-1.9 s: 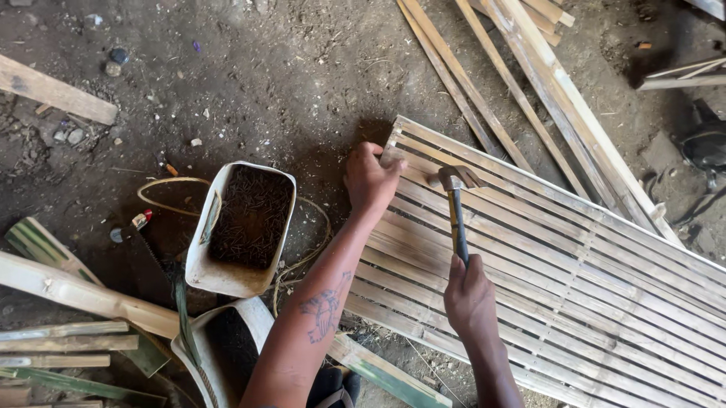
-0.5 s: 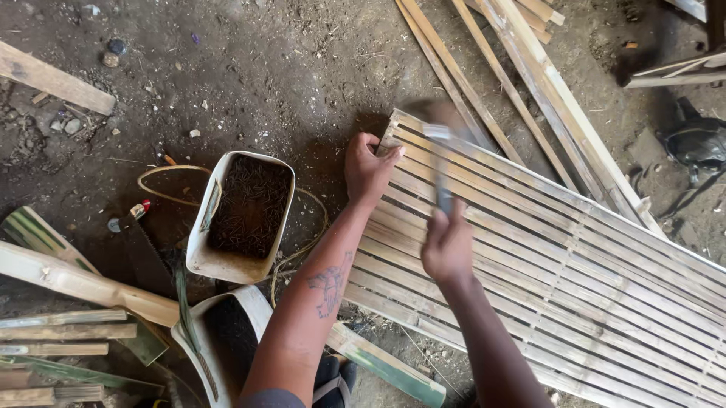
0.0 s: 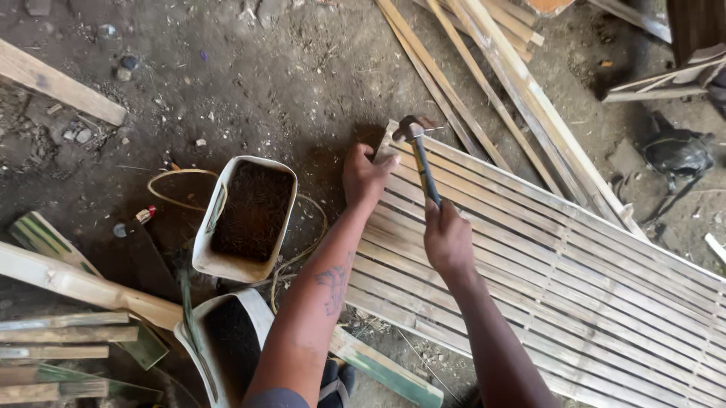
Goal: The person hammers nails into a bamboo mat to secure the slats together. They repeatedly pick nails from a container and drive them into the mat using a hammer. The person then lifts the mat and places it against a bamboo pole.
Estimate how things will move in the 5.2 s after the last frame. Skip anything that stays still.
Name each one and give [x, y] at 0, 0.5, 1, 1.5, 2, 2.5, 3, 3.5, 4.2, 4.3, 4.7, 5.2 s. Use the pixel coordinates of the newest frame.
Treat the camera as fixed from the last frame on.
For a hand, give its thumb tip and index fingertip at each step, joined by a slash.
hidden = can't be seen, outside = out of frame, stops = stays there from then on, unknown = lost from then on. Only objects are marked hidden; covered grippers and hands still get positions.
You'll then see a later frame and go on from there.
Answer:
claw hammer with yellow and black handle: [421, 159] [429, 177] [354, 238] [374, 242] [415, 244] [412, 168] [408, 162] [399, 155] [425, 187] [424, 189] [424, 183] [409, 153]
left hand: [397, 153]/[375, 149] [343, 175]/[342, 167] [278, 214]/[281, 212] [268, 220]/[271, 224] [262, 219]/[262, 217] [325, 169]/[332, 163] [371, 133]/[370, 128] [368, 136]/[371, 135] [374, 134]/[371, 129] [378, 135]/[370, 130] [393, 147]/[366, 139] [391, 148]/[364, 140]
right hand: [427, 198]/[434, 212] [428, 228]/[420, 247] [362, 296]/[352, 310] [379, 295]/[371, 310] [418, 289]/[411, 303] [416, 219]/[417, 235] [410, 211]/[416, 217] [407, 210]/[411, 223] [426, 230]/[427, 243] [424, 231]/[427, 244] [427, 225]/[426, 247] [415, 197]/[422, 215]

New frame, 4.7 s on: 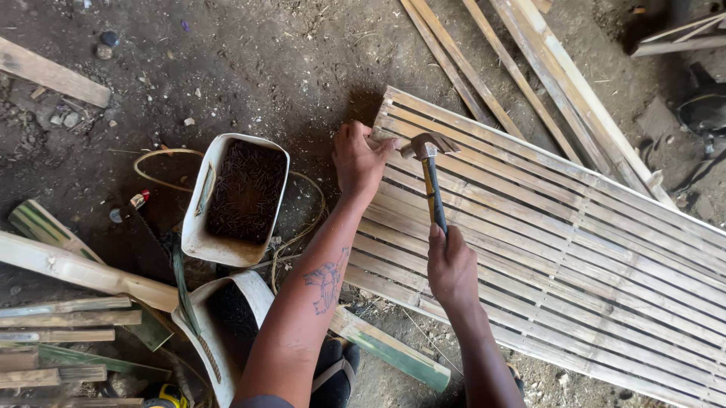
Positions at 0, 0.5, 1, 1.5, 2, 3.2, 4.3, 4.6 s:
claw hammer with yellow and black handle: [431, 179] [413, 148] [442, 141] [406, 223] [400, 259] [402, 244] [419, 235] [417, 216]
left hand: [398, 141]/[370, 133] [396, 142]/[369, 135] [390, 142]/[359, 121] [259, 198]/[262, 192] [266, 192]/[262, 203] [354, 192]/[355, 188] [386, 200]/[345, 185] [384, 196]/[346, 180]
right hand: [434, 224]/[435, 246] [420, 195]/[429, 214] [431, 208]/[428, 220] [408, 276]/[406, 292] [406, 313]/[404, 325] [407, 291]/[413, 304] [422, 287]/[425, 303] [408, 268]/[412, 281]

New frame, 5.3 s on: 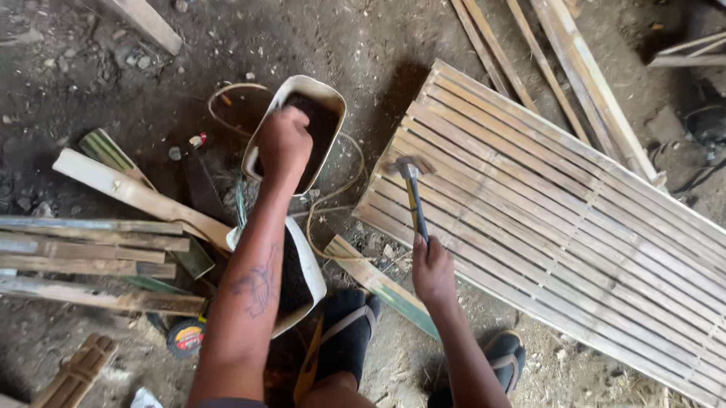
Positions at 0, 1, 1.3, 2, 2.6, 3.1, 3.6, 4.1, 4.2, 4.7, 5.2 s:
claw hammer with yellow and black handle: [414, 195] [431, 195] [431, 190] [433, 200] [441, 215] [419, 181] [426, 166] [417, 193] [410, 202] [447, 182] [452, 184]
left hand: [299, 128]/[306, 124] [394, 152]/[395, 148] [396, 158]/[397, 153] [390, 154]/[391, 151] [418, 167]/[390, 150] [415, 163]/[393, 145] [388, 174]/[395, 141] [301, 164]/[303, 164] [288, 170]/[291, 171] [297, 160]/[299, 146] [406, 128]/[410, 122]
right hand: [418, 239]/[420, 256] [431, 236]/[437, 249] [434, 231]/[436, 251] [430, 244]/[427, 262] [435, 254]/[429, 270] [423, 216]/[422, 229] [425, 217]/[426, 231] [420, 234]/[424, 244] [414, 243]/[418, 253] [445, 224]/[443, 241] [447, 223]/[450, 237]

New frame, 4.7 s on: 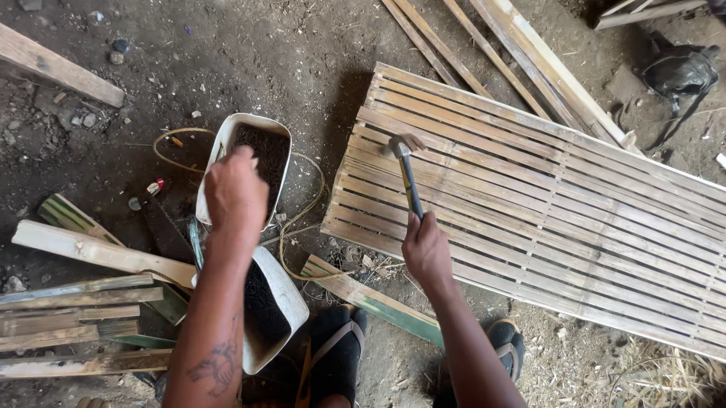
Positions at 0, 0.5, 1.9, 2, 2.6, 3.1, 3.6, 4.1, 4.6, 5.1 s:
claw hammer with yellow and black handle: [407, 172] [412, 174] [409, 140] [408, 130] [427, 124] [464, 120] [399, 139] [416, 187] stops
left hand: [253, 179]/[253, 165] [359, 126]/[362, 120] [362, 121]/[364, 115] [363, 122]/[364, 116] [388, 131]/[352, 107] [394, 131]/[352, 109] [400, 129]/[346, 112] [257, 179]/[262, 173] [257, 185]/[257, 183] [278, 169]/[283, 167]
right hand: [412, 215]/[415, 232] [415, 213]/[421, 226] [416, 187]/[420, 211] [415, 185]/[420, 207] [422, 196]/[421, 207] [426, 189]/[420, 188] [414, 176]/[421, 190] [420, 225]/[426, 241] stops

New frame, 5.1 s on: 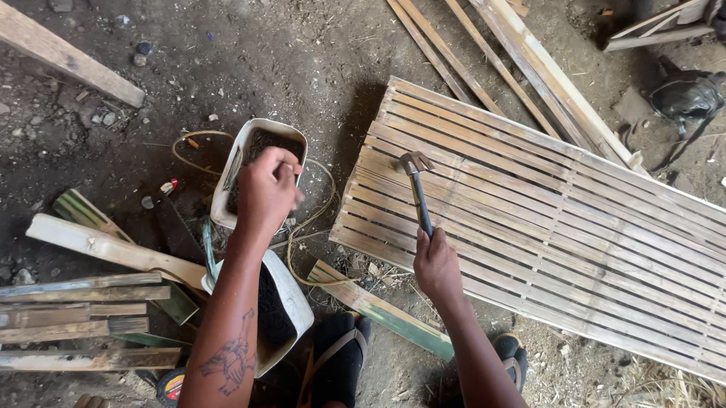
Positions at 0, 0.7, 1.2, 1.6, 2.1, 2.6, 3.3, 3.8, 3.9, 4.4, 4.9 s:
claw hammer with yellow and black handle: [417, 189] [416, 191] [416, 192] [417, 190] [390, 172] [428, 169] [393, 175] [396, 205] [398, 207] [401, 162] [402, 154]
small metal nail: hidden [360, 160] [364, 144] [372, 152] [371, 159] hidden hidden hidden hidden hidden hidden
small metal nail: hidden hidden hidden hidden hidden hidden hidden hidden hidden [355, 132] [368, 139]
left hand: [289, 167]/[294, 166] [354, 162]/[356, 152] [359, 148]/[357, 145] [366, 154]/[365, 149] [364, 158]/[365, 154] [389, 156]/[357, 150] [288, 162]/[290, 158] [274, 188]/[276, 186] [277, 184]/[276, 187] [348, 130]/[346, 130] [361, 137]/[363, 132]
right hand: [421, 229]/[425, 243] [420, 232]/[426, 249] [421, 231]/[425, 248] [422, 230]/[422, 251] [395, 213]/[402, 233] [419, 233]/[418, 241] [395, 214]/[404, 231] [397, 245]/[402, 260] [397, 245]/[404, 258] [405, 205]/[411, 227] [408, 196]/[410, 218]

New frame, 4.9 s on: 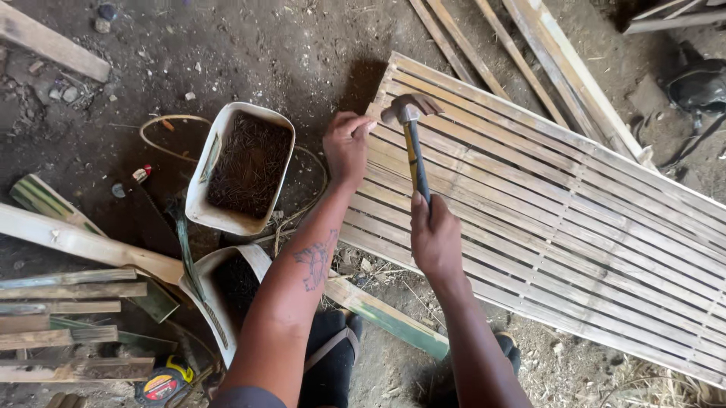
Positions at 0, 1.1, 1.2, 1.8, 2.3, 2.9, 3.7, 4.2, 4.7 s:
claw hammer with yellow and black handle: [413, 144] [534, 186] [470, 181] [431, 234] outside outside outside stops
slatted bamboo mat: [542, 215] [542, 215] [542, 215] [542, 215] [542, 215] [542, 215] [551, 254] [534, 278] [546, 315]
left hand: [366, 121]/[368, 115] [376, 137]/[357, 109] [368, 137]/[355, 110] [361, 147]/[360, 125] [400, 285]/[404, 276] [366, 332]/[371, 325] [333, 168]/[300, 140] [278, 178]/[257, 192] [321, 218]/[304, 206]
right hand: [418, 193]/[418, 217] [459, 227]/[439, 209] [423, 205]/[419, 204] [427, 256]/[433, 268] [428, 374]/[434, 359] [411, 371]/[431, 346] [449, 301]/[444, 299] [494, 369]/[498, 360] outside

